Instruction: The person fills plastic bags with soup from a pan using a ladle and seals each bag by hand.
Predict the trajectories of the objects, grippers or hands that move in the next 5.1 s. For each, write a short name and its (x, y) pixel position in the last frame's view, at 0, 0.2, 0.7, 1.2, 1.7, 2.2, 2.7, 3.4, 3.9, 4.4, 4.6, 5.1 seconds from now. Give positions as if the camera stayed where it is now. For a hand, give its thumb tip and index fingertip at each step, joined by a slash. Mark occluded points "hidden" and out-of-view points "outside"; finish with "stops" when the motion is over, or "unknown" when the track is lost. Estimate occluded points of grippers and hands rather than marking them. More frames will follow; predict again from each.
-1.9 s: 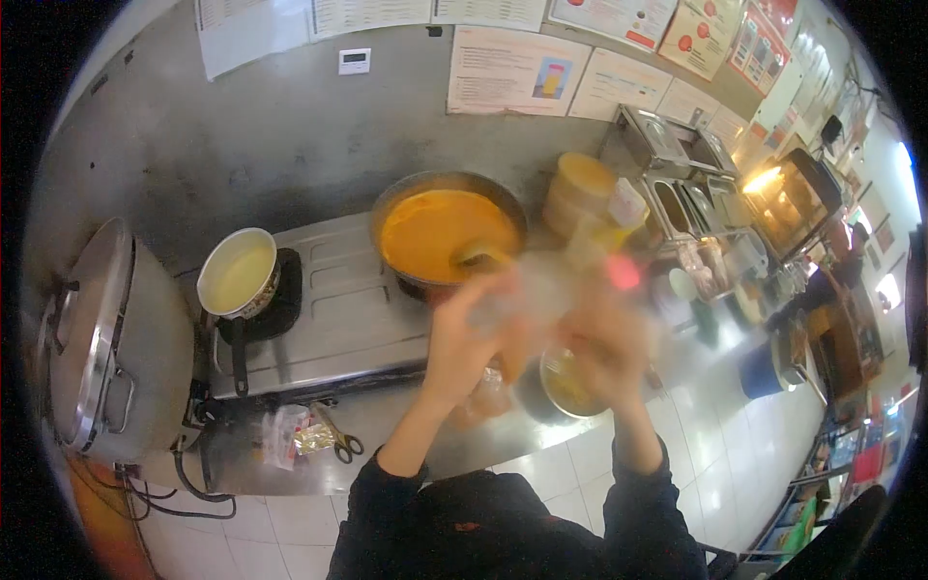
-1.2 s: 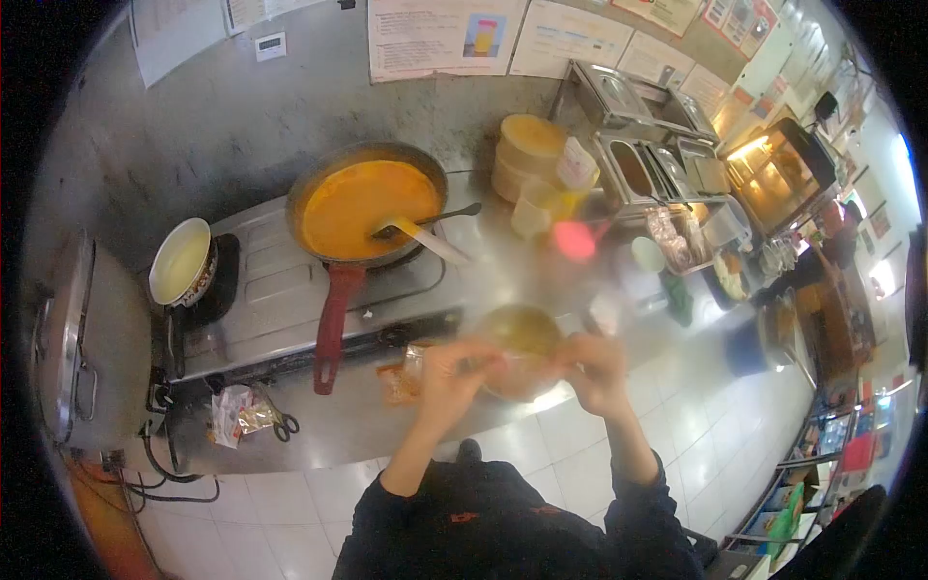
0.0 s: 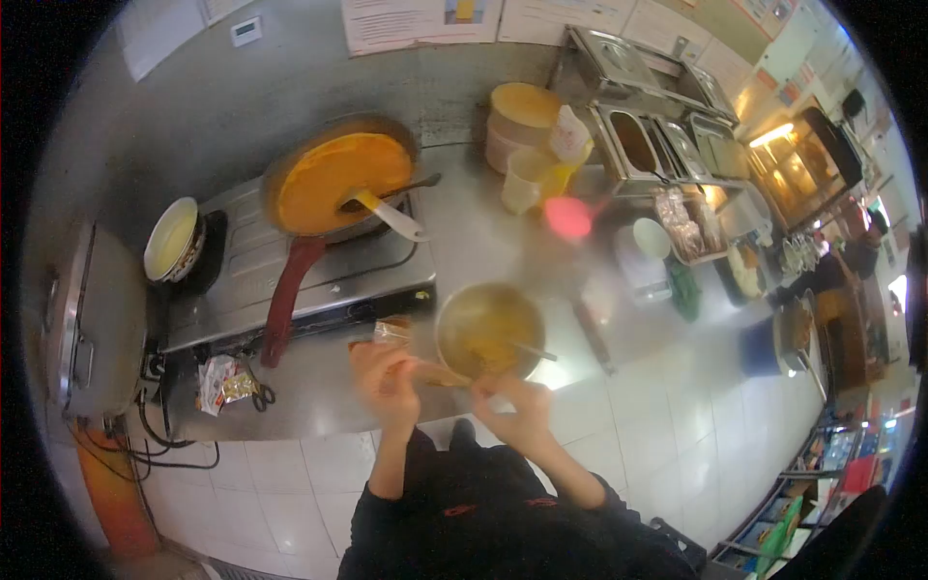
small clear plastic soup bag: (439, 373) (418, 374) (441, 380) (456, 381) (465, 379) (463, 387) (386, 359) (380, 362) (352, 376) stops
left hand: (409, 358)/(408, 359) (394, 365)/(391, 367) (426, 371)/(423, 367) (431, 371)/(428, 372) (442, 370)/(444, 371) (447, 372)/(444, 373) (376, 356)/(371, 349) (364, 377)/(362, 362) (337, 372)/(334, 359) (394, 407)/(391, 396) (469, 400)/(473, 389) (431, 413)/(429, 409)
right hand: (476, 395)/(480, 384) (485, 394)/(494, 366) (458, 381)/(454, 370) (480, 386)/(477, 379) (483, 382)/(481, 369) (489, 387)/(486, 379) (510, 486)/(506, 482) (621, 276)/(622, 259) (606, 271)/(608, 253) (629, 256)/(630, 254) (606, 293)/(608, 287) (438, 428)/(437, 409)

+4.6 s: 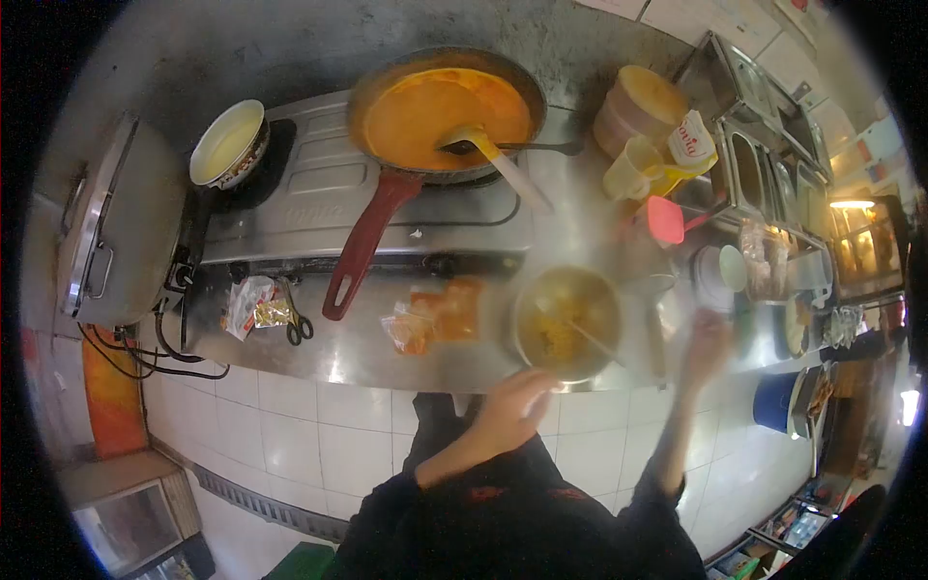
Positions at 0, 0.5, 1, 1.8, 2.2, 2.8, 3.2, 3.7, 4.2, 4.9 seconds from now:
small clear plastic soup bag: hidden (503, 418) (372, 387) (339, 370) (353, 380) (342, 376) (353, 262) (419, 115) (311, 107) (271, 122)
dark metal ladle: (512, 146) (512, 146) (512, 146) (512, 146) (512, 146) (512, 146) hidden hidden hidden (471, 104)
left hand: (547, 395)/(554, 384) (505, 401)/(502, 396) (378, 399)/(375, 394) (346, 383)/(342, 378) (351, 386)/(351, 385) (333, 398)/(336, 382) (283, 276)/(281, 257) (389, 101)/(415, 86) (309, 107)/(308, 88) (267, 133)/(268, 98)
right hand: (697, 318)/(700, 313) (506, 418)/(514, 400) (389, 406)/(386, 399) (352, 392)/(354, 379) (348, 392)/(359, 395) (337, 399)/(336, 391) (440, 243)/(435, 239) (504, 115)/(504, 88) (584, 96)/(581, 86) (496, 106)/(490, 102)

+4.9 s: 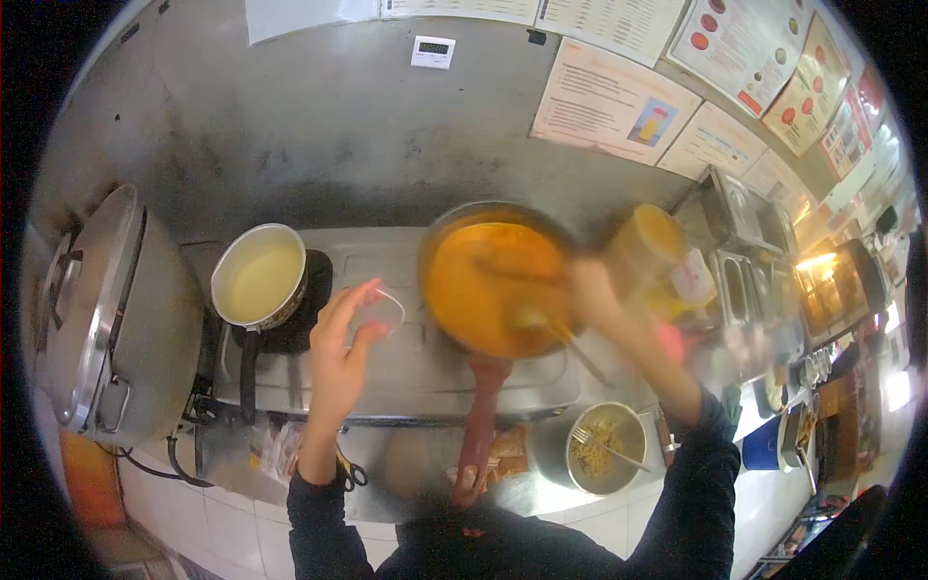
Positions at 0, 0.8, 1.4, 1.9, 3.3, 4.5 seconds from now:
small clear plastic soup bag: (383, 316) (445, 247) (494, 226) (496, 229) (489, 251) (419, 315)
dark metal ladle: (534, 275) (546, 234) (576, 215) (576, 214) (587, 215) (567, 353)
left hand: (376, 326)/(376, 285) (446, 252)/(440, 219) (497, 227)/(485, 199) (498, 223)/(485, 196) (482, 234)/(477, 225) (419, 295)/(403, 283)
right hand: (566, 287)/(557, 281) (610, 265)/(598, 254) (655, 258)/(640, 242) (661, 261)/(645, 237) (667, 253)/(656, 235) (599, 389)/(602, 382)

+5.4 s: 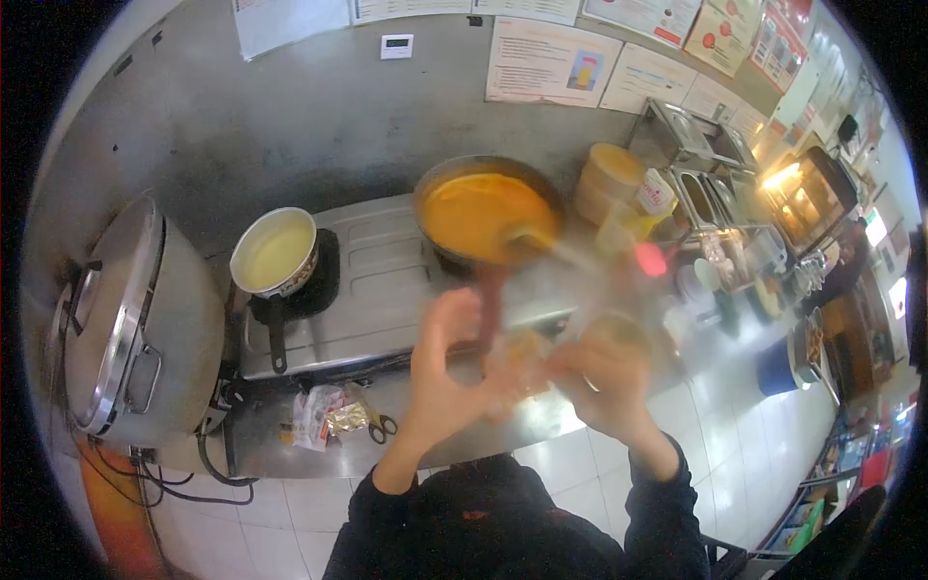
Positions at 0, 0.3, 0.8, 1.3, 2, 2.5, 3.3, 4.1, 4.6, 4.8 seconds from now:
small clear plastic soup bag: (515, 370) (563, 379) (606, 376) (626, 378) (596, 398) (515, 387) (494, 401) stops
small clear plastic soup bag: hidden hidden hidden hidden hidden hidden hidden (676, 331) (579, 380) (549, 380)
left hand: (512, 353)/(485, 317) (544, 375)/(544, 362) (605, 367)/(606, 365) (629, 365)/(633, 364) (603, 376)/(603, 377) (543, 380)/(541, 373) (487, 510)/(472, 501) (674, 335)/(677, 332) (587, 384)/(586, 386) (557, 382)/(551, 387)
right hand: (551, 370)/(552, 363) (602, 383)/(604, 369) (626, 376)/(633, 352) (638, 378)/(642, 369) (641, 393)/(641, 387) (722, 324)/(732, 309) (684, 317)/(683, 312) (684, 351)/(693, 339) (568, 490)/(553, 490) (560, 491)/(558, 479)

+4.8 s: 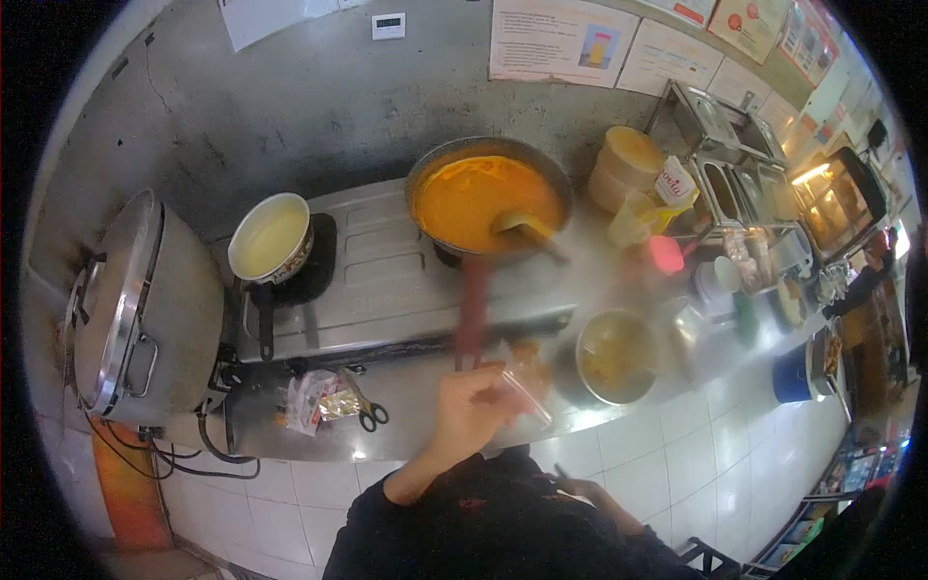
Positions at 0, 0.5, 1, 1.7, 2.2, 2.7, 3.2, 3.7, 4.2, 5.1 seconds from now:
small clear plastic soup bag: (522, 394) (492, 376) (511, 355) (507, 264) (485, 236) (479, 231) (373, 219) (342, 219) (344, 214) (431, 159)
dark metal ladle: hidden hidden hidden hidden hidden hidden hidden (527, 170) (495, 194) (522, 132)
left hand: (530, 397)/(524, 401) (503, 381)/(494, 382) (490, 372)/(481, 369) (475, 300)/(474, 290) (438, 267)/(437, 253) (460, 249)/(479, 221) (363, 232)/(366, 196) (343, 231)/(334, 194) (342, 223)/(332, 190) (436, 163)/(423, 140)
right hand: (551, 493)/(551, 480) (515, 394)/(509, 366) (516, 357)/(533, 361) (539, 252)/(540, 243) (524, 214)/(524, 212) (510, 230)/(514, 220) (575, 218)/(571, 213) (556, 174)/(549, 169) (515, 194)/(510, 191) (583, 146)/(573, 142)

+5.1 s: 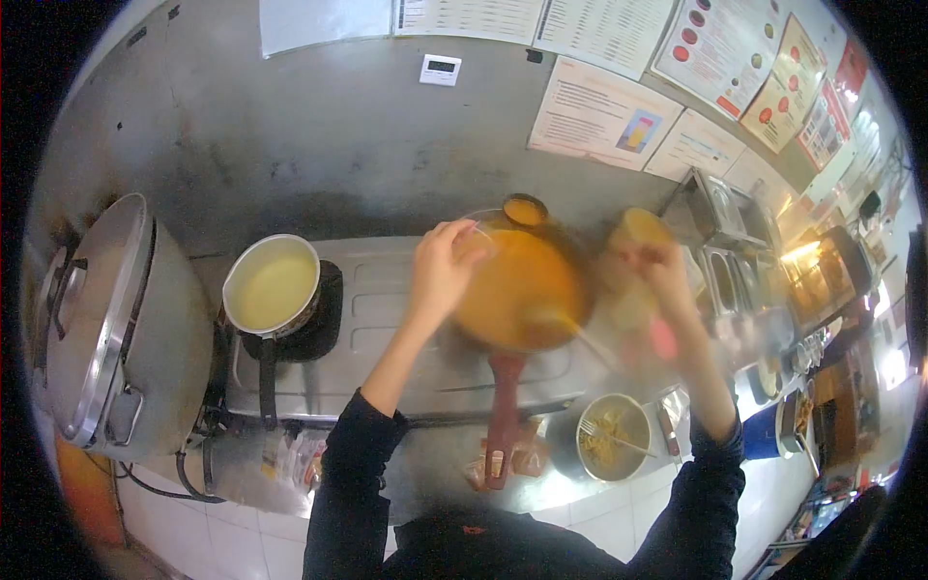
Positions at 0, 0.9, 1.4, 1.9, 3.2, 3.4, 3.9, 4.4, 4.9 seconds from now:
small clear plastic soup bag: (476, 246) (518, 241) (493, 241) (469, 241) (493, 247) (477, 254) (490, 306) (451, 432) (544, 512)
dark metal ladle: (573, 232) (594, 232) (552, 290) (557, 267) (617, 250) (581, 324) (570, 338) (572, 346) (572, 346)
left hand: (481, 253)/(470, 223) (518, 239)/(507, 218) (497, 233)/(481, 213) (475, 234)/(459, 212) (500, 237)/(481, 219) (483, 243)/(464, 224) (491, 292)/(476, 268) (435, 423)/(430, 397) (543, 516)/(544, 495)
right hand: (630, 259)/(621, 252) (658, 266)/(655, 252) (587, 302)/(582, 291) (609, 284)/(599, 274) (679, 281)/(668, 265) (647, 337)/(631, 323) (582, 373)/(581, 359) (511, 430)/(523, 430) (601, 485)/(607, 466)

